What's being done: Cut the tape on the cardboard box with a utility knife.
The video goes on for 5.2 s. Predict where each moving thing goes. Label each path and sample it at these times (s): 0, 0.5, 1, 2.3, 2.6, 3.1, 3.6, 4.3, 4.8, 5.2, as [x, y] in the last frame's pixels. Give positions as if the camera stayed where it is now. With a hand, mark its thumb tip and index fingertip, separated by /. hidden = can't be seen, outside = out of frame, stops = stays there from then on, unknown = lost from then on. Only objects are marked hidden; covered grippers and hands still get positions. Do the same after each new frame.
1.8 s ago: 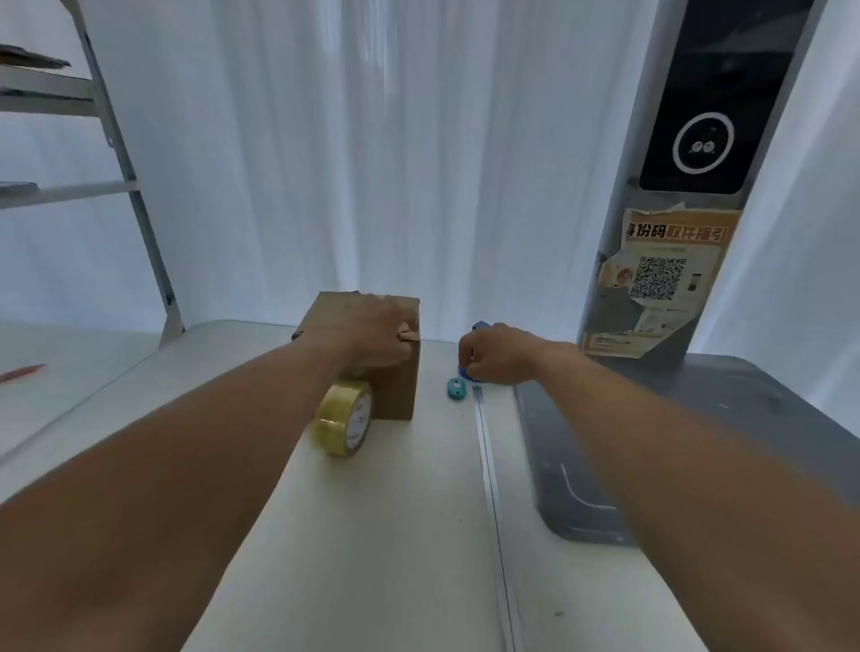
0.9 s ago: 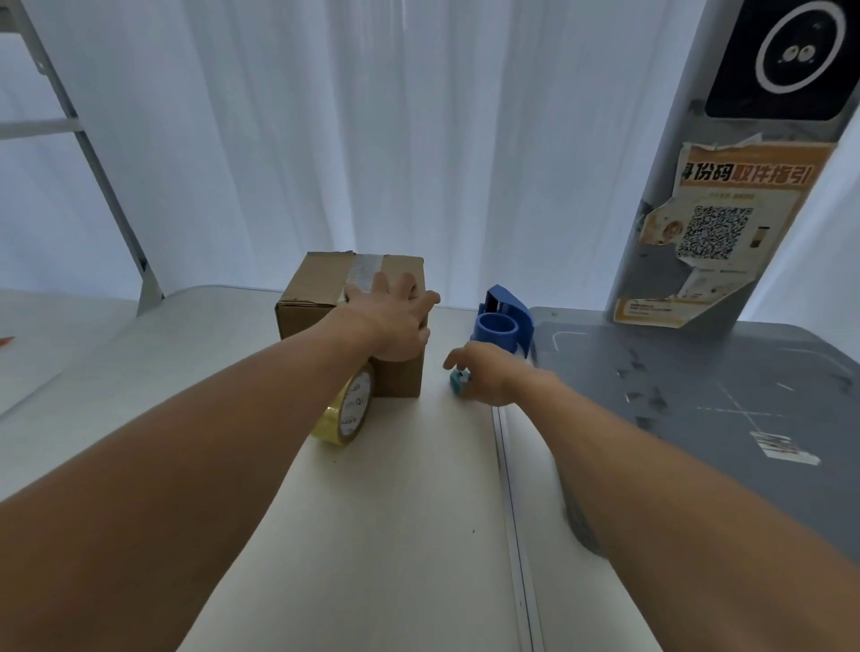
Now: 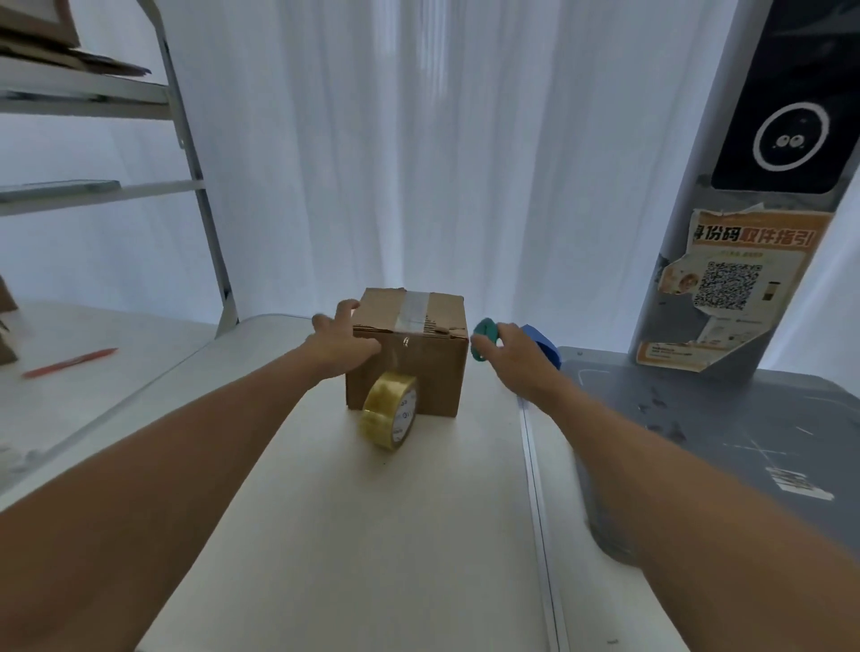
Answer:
yellowish roll of packing tape: [390, 411] [404, 417] [431, 421] [446, 428] stops
small teal utility knife: [484, 337] [480, 348] [508, 362] [503, 370] [505, 369] [493, 354] [475, 383] [466, 378] [459, 374] [445, 376]
left hand: [375, 344]/[358, 303] [420, 388]/[404, 329] [442, 398]/[428, 330] [456, 407]/[459, 348] [450, 410]/[452, 359] [449, 405]/[451, 358] [448, 412]/[449, 361] stops
right hand: [477, 329]/[477, 337] [474, 334]/[470, 330] [493, 348]/[491, 348] [492, 357]/[494, 345] [495, 360]/[495, 354] [489, 346]/[484, 350] [474, 379]/[478, 390] [475, 375]/[471, 386] [467, 372]/[474, 374] [455, 370]/[469, 369]

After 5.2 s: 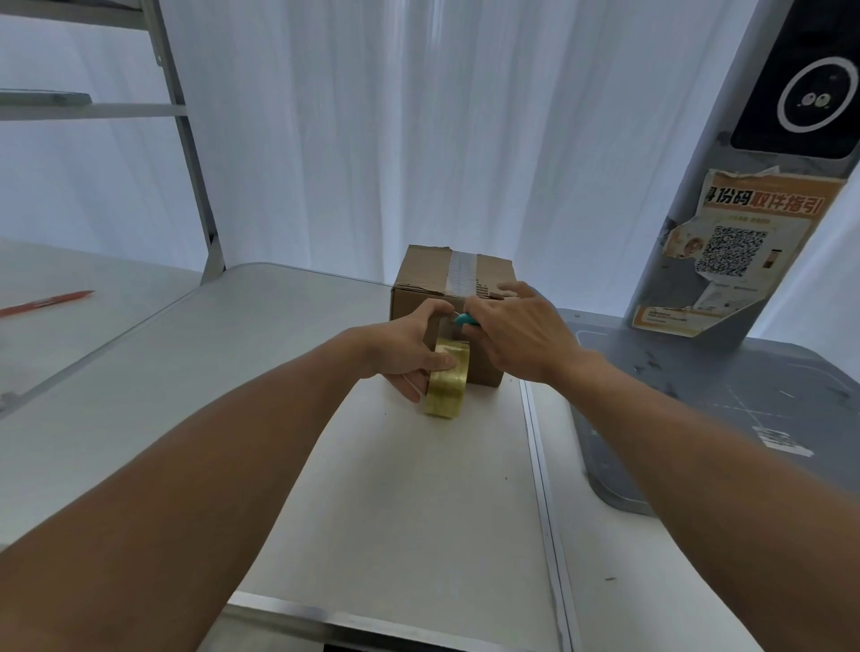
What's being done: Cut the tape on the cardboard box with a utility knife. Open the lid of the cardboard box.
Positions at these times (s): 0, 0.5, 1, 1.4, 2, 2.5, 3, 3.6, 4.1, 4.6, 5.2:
yellowish roll of packing tape: [446, 379] [447, 380] [447, 381] [447, 380] [448, 380] [448, 379] [448, 380] [448, 380] [442, 382] [416, 411] [412, 426]
small teal utility knife: [465, 320] [459, 326] [456, 327] [453, 326] [452, 327] [447, 327] [461, 331] [503, 339] [495, 360] [490, 404] [490, 448]
left hand: [455, 364]/[454, 312] [455, 367]/[455, 315] [453, 367]/[453, 321] [455, 367]/[453, 320] [455, 368]/[453, 322] [456, 367]/[454, 321] [456, 369]/[455, 326] [455, 370]/[454, 328] [451, 374]/[440, 337] [434, 427]/[433, 406] [432, 430]/[428, 423]
right hand: [463, 321]/[477, 321] [457, 327]/[468, 332] [453, 328]/[468, 330] [449, 327]/[464, 326] [451, 325]/[458, 321] [443, 327]/[446, 317] [460, 329]/[472, 326] [503, 337]/[517, 337] [495, 360]/[490, 365] [486, 404]/[482, 397] [486, 441]/[489, 432]

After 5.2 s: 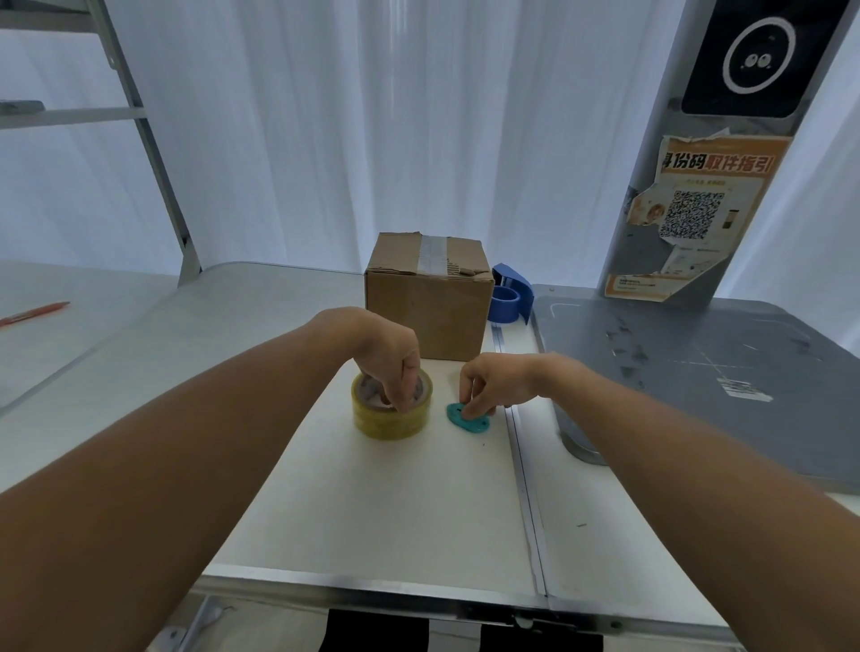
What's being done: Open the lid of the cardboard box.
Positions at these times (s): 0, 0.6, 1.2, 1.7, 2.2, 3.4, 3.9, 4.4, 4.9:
left hand: [408, 405]/[405, 399] [421, 258]/[410, 271] [428, 258]/[427, 239] [400, 267]/[402, 257] [402, 263]/[401, 251] [422, 289]/[409, 251] [430, 301]/[412, 253] [423, 310]/[410, 256] [432, 297]/[421, 254]
right hand: [463, 412]/[466, 404] [467, 302]/[474, 312] [440, 258]/[443, 233] [428, 266]/[421, 251] [442, 298]/[417, 263] [428, 296]/[441, 254] [428, 304]/[443, 253] [430, 305]/[441, 256] [427, 282]/[425, 248]

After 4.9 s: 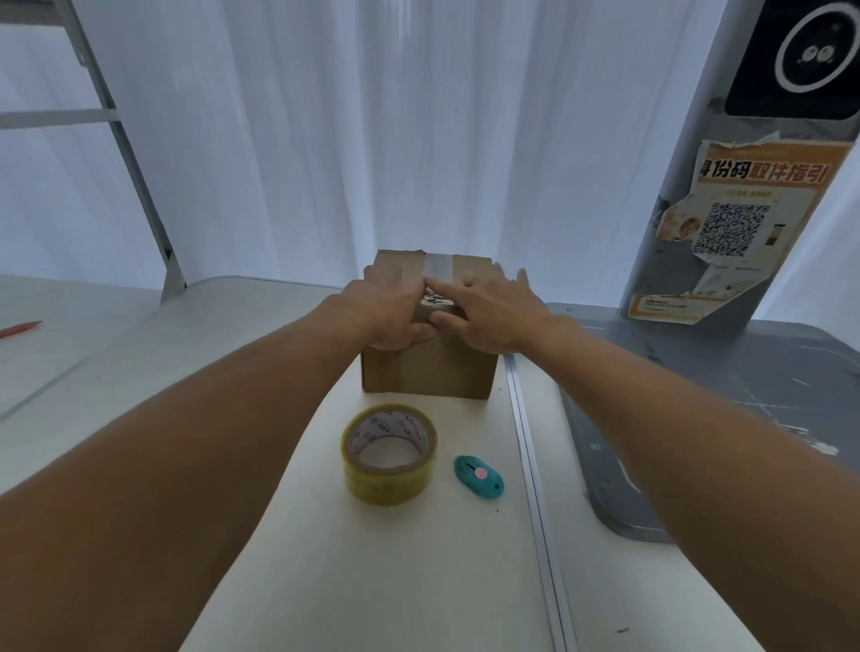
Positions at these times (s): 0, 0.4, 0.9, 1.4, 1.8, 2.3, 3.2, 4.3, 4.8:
brown cardboard box: [431, 325] [431, 325] [431, 325] [431, 325] [431, 325] [427, 327] [303, 299] [273, 279] [273, 279]
left hand: [436, 328]/[424, 276] [430, 314]/[422, 274] [432, 323]/[430, 279] [425, 344]/[428, 278] [382, 345]/[425, 278] [382, 337]/[420, 276] [263, 272]/[236, 283] [234, 241]/[234, 220] [386, 323]/[390, 317]
right hand: [431, 311]/[429, 270] [431, 307]/[430, 271] [428, 331]/[436, 278] [432, 342]/[439, 280] [452, 351]/[439, 280] [453, 347]/[448, 279] [340, 263]/[344, 277] [346, 227]/[338, 252] [424, 318]/[421, 324]

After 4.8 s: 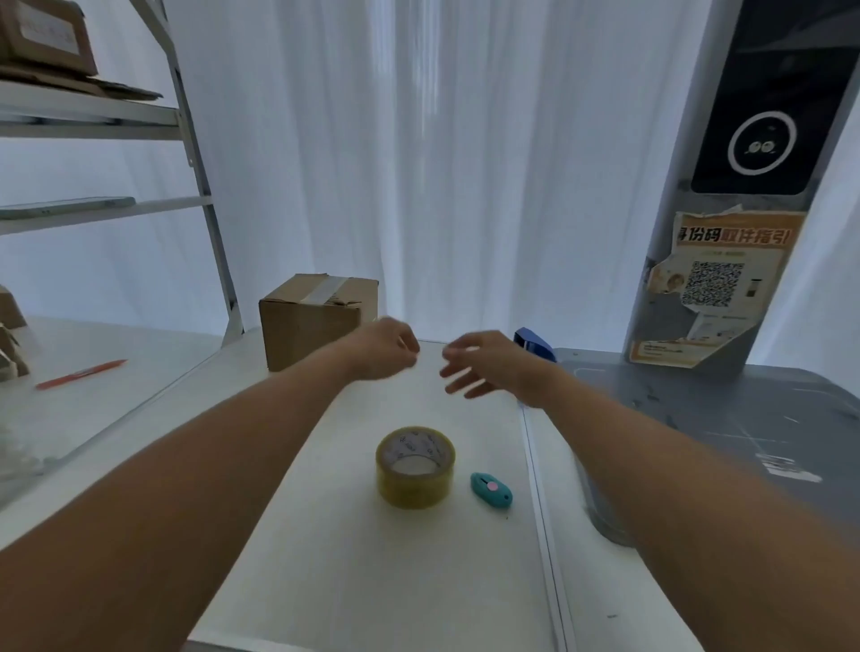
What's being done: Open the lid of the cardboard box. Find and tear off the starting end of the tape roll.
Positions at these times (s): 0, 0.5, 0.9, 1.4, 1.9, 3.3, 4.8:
yellowish roll of packing tape: [415, 467] [415, 472] [437, 388] [478, 347] [479, 331] [490, 328] [492, 300]
left hand: [415, 356]/[417, 353] [444, 493]/[457, 435] [462, 392]/[459, 348] [482, 352]/[475, 301] [483, 334]/[479, 320] [487, 312]/[493, 316] [490, 323]/[499, 300]
right hand: [445, 352]/[442, 359] [482, 442]/[477, 441] [495, 408]/[487, 407] [488, 322]/[485, 333] [488, 329]/[489, 329] [505, 315]/[499, 318] [506, 294]/[499, 307]

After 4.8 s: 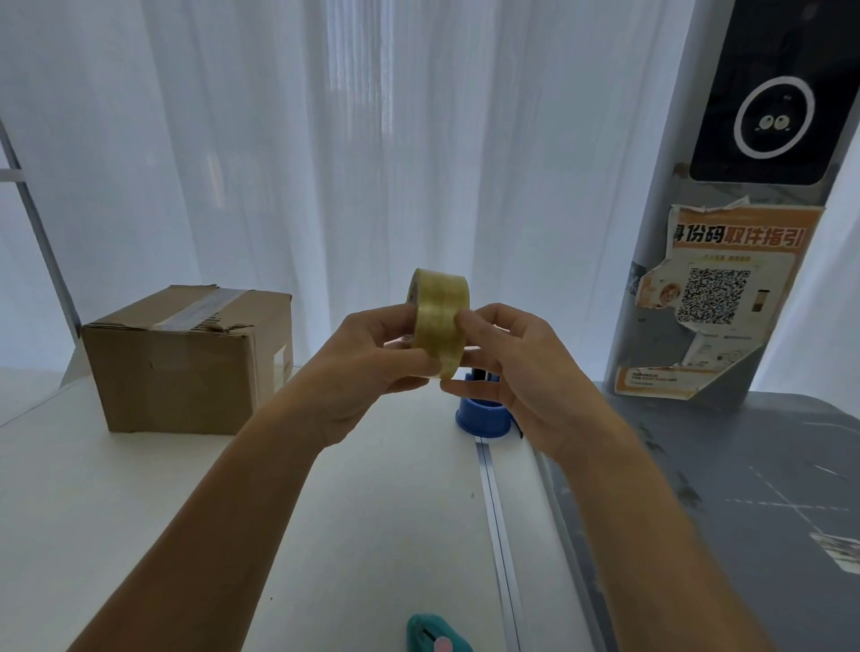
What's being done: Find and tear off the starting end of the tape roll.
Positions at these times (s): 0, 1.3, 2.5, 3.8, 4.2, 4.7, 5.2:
yellowish roll of packing tape: [438, 323] [434, 327] [429, 328] [437, 327] [443, 328] [426, 350] [442, 354]
left hand: [436, 358]/[449, 322] [428, 327]/[435, 330] [429, 325]/[443, 325] [448, 348]/[461, 330] [445, 356]/[460, 343] [423, 388]/[430, 350] [421, 336]/[442, 284]
right hand: [459, 312]/[450, 332] [436, 344]/[434, 334] [412, 385]/[418, 365] [419, 379]/[426, 368] [412, 385]/[430, 380] [488, 296]/[474, 294] [461, 353]/[458, 353]

